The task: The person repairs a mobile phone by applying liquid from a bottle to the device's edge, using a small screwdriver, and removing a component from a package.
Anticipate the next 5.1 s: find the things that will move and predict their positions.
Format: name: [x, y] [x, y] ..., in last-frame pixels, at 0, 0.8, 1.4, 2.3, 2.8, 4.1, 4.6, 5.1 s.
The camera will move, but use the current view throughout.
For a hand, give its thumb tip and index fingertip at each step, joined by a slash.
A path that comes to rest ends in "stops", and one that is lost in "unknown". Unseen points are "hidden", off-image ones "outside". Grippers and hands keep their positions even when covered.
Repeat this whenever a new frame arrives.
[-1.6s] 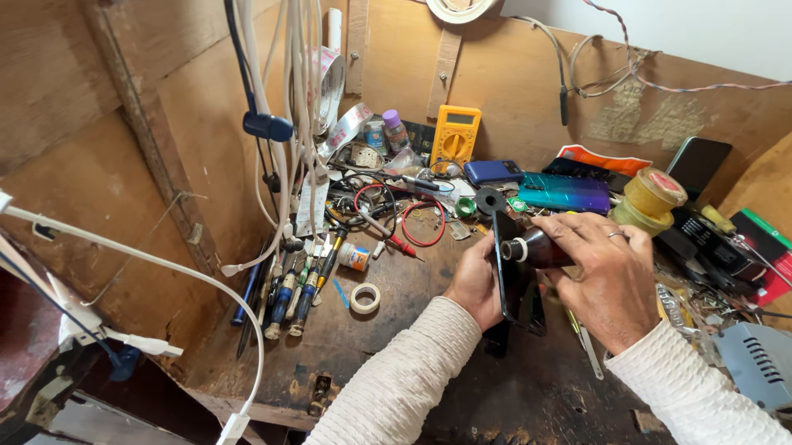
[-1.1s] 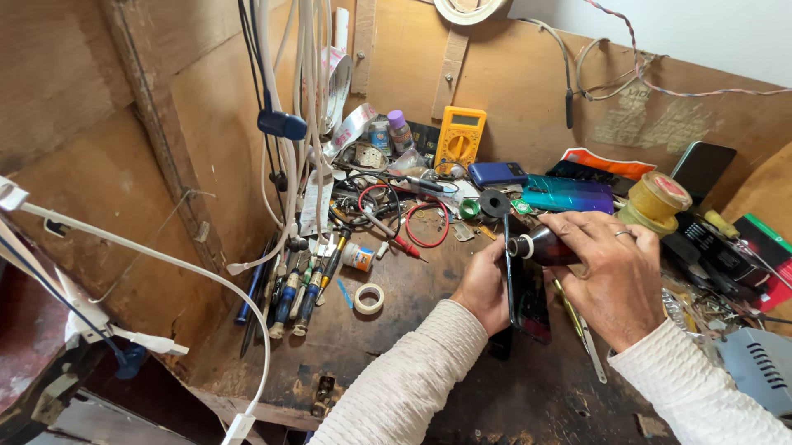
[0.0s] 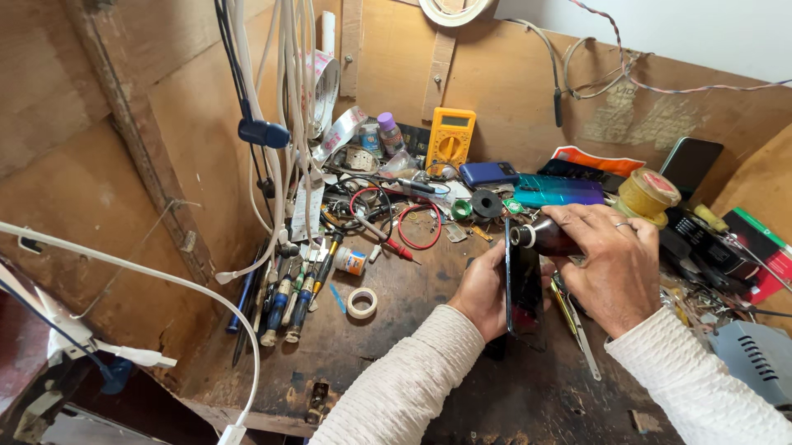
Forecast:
black smartphone: [521, 279] [526, 286] [531, 289] [535, 288] [545, 278] [504, 270] stops
brown bottle: [552, 236] [555, 232] [563, 223] [583, 220] [640, 207] [554, 209] stops
left hand: [504, 234]/[548, 259] [509, 239]/[539, 258] [514, 239]/[545, 259] [516, 240]/[561, 248] [510, 213]/[580, 227] [463, 224]/[514, 222] [468, 226]/[516, 225] [469, 226]/[515, 225]
right hand: [557, 256]/[549, 212] [557, 254]/[554, 208] [566, 241]/[562, 200] [589, 245]/[584, 196] [617, 235]/[648, 177] [561, 233]/[554, 186] [566, 230]/[552, 189] [569, 233]/[557, 193]

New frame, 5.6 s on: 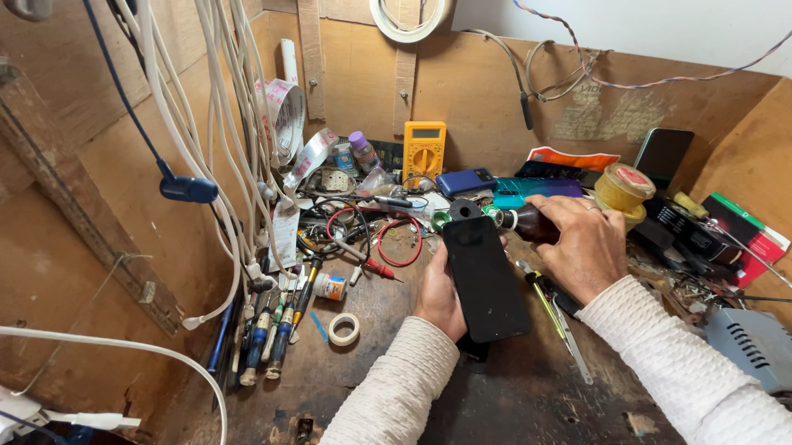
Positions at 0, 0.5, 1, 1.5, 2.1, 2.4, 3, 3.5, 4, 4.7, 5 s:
black smartphone: [485, 278] [484, 275] [478, 271] [463, 258] [441, 251] [437, 251] [434, 252] [436, 252] [441, 253] [443, 260] [440, 261]
brown bottle: [533, 224] [533, 224] [533, 231] [536, 246] [531, 270] [519, 280] [507, 277] [524, 269] [537, 264] [543, 257] [542, 244]
left hand: [440, 236]/[491, 230] [441, 234]/[486, 233] [434, 234]/[480, 227] [416, 219]/[466, 210] [394, 224]/[437, 207] [384, 232]/[426, 213] [382, 236]/[420, 217] [382, 233]/[424, 215] [398, 228]/[433, 210] [395, 233]/[432, 217] [394, 238]/[430, 227]
right hand: [546, 245]/[532, 203] [546, 244]/[531, 204] [542, 253]/[529, 209] [529, 267]/[533, 220] [525, 292]/[530, 243] [519, 304]/[519, 255] [510, 297]/[505, 249] [531, 289]/[523, 242] [536, 284]/[538, 236] [530, 276]/[539, 228] [526, 263]/[551, 220]

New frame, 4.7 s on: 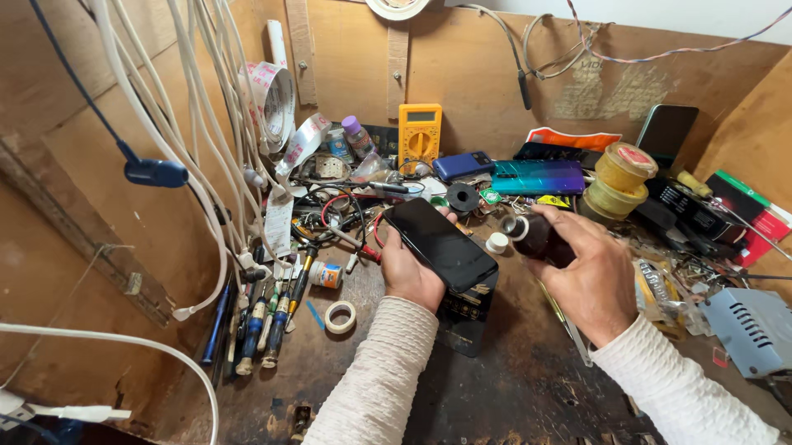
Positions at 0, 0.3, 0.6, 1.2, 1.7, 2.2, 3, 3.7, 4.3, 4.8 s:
black smartphone: [439, 245] [437, 246] [434, 252] [421, 298] [436, 305] [438, 305] [438, 319] [441, 318] [440, 295] [441, 287]
brown bottle: [541, 239] [540, 226] [528, 227] [463, 215] [463, 213] [463, 213] [463, 213] [463, 213] [463, 213] [467, 205]
left hand: [389, 219]/[427, 202] [389, 224]/[426, 212] [384, 221]/[425, 215] [371, 255]/[417, 251] [394, 267]/[429, 261] [405, 271]/[444, 266] [402, 272]/[436, 271] [406, 272]/[439, 272] [400, 251]/[432, 251] [399, 245]/[427, 241]
right hand: [526, 258]/[535, 208] [523, 244]/[548, 200] [517, 238]/[536, 210] [449, 223]/[476, 196] [497, 232]/[524, 201] [546, 330]/[532, 312] [539, 350]/[531, 325] [509, 361]/[516, 333] [535, 301]/[539, 291] [460, 218]/[497, 188]

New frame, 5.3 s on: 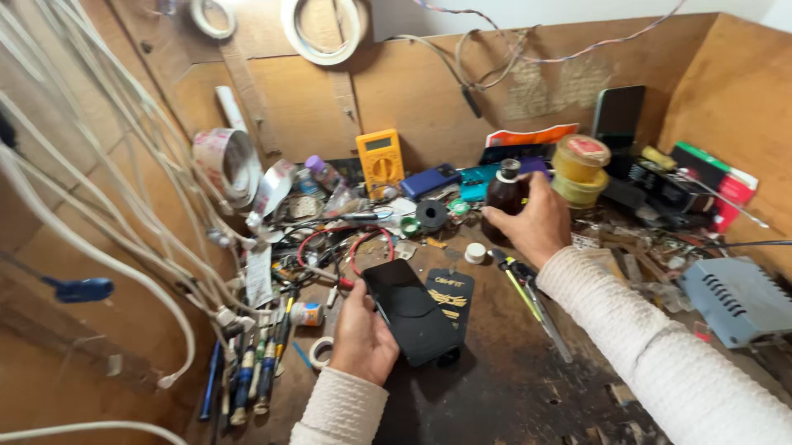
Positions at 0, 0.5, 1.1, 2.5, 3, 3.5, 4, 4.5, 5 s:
left hand: [359, 281]/[386, 274] [373, 291]/[389, 281] [375, 293]/[390, 284] [370, 297]/[389, 287] [372, 299]/[390, 287] [371, 299]/[389, 290] [372, 298]/[387, 290] [373, 299]/[389, 287] [374, 292]/[388, 281]
right hand: [485, 209]/[519, 186] [493, 229]/[513, 202] [461, 303]/[451, 278] [458, 290]/[442, 272] [488, 327]/[468, 301] [503, 357]/[491, 345] [479, 377]/[450, 346] [489, 364]/[467, 341] [474, 362]/[460, 326]

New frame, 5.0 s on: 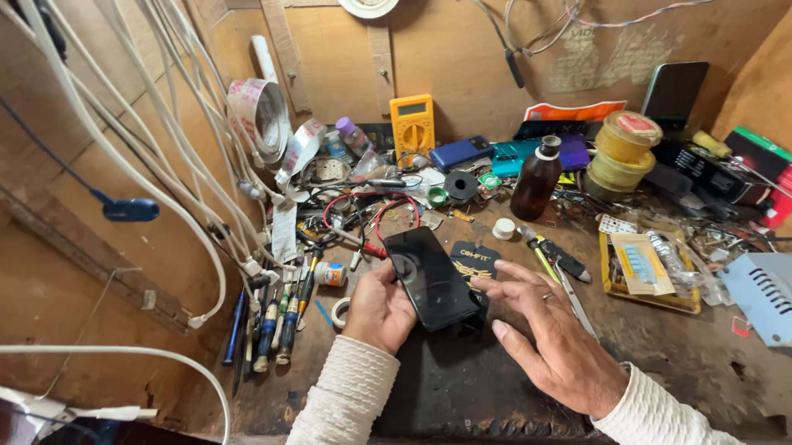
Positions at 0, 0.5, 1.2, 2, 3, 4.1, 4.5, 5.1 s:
left hand: [397, 256]/[413, 246] [373, 253]/[415, 246] [362, 253]/[410, 246] [361, 256]/[407, 246] [388, 257]/[401, 244] [354, 251]/[397, 237] [346, 252]/[399, 241] [343, 252]/[400, 242]
right hand: [501, 329]/[491, 291] [472, 315]/[460, 274] [420, 305]/[402, 272] [399, 246]/[385, 228] [451, 217]/[438, 191] [475, 278]/[452, 255] [467, 363]/[436, 324] [484, 358]/[468, 324]

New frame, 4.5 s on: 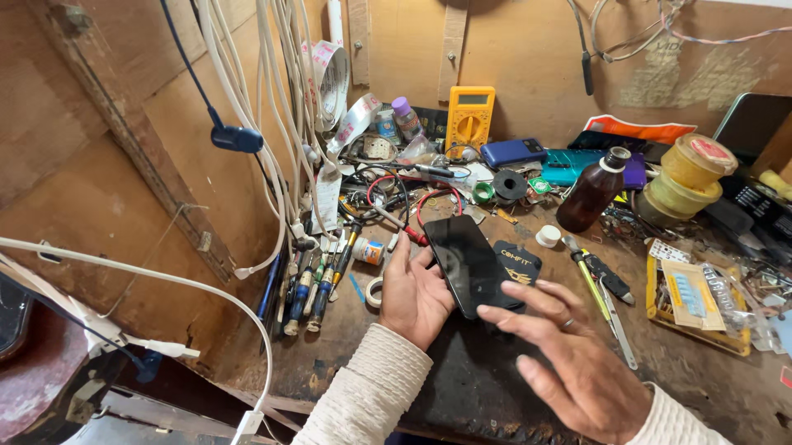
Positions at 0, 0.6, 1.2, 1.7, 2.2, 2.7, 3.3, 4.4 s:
black smartphone: [470, 266] [473, 263] [475, 262] [472, 258] [470, 259] [470, 261] [470, 263] [477, 237]
left hand: [402, 230]/[455, 230] [399, 230]/[456, 232] [429, 241]/[458, 229] [424, 236]/[457, 215] [426, 235]/[459, 217] [426, 239]/[461, 223] [429, 235]/[460, 221] [432, 218]/[477, 212]
right hand: [522, 361]/[499, 316] [541, 359]/[536, 322] [554, 305]/[559, 271] [541, 324]/[536, 276] [538, 316]/[526, 264] [535, 298]/[522, 253] [545, 310]/[536, 257] [569, 197]/[613, 180]

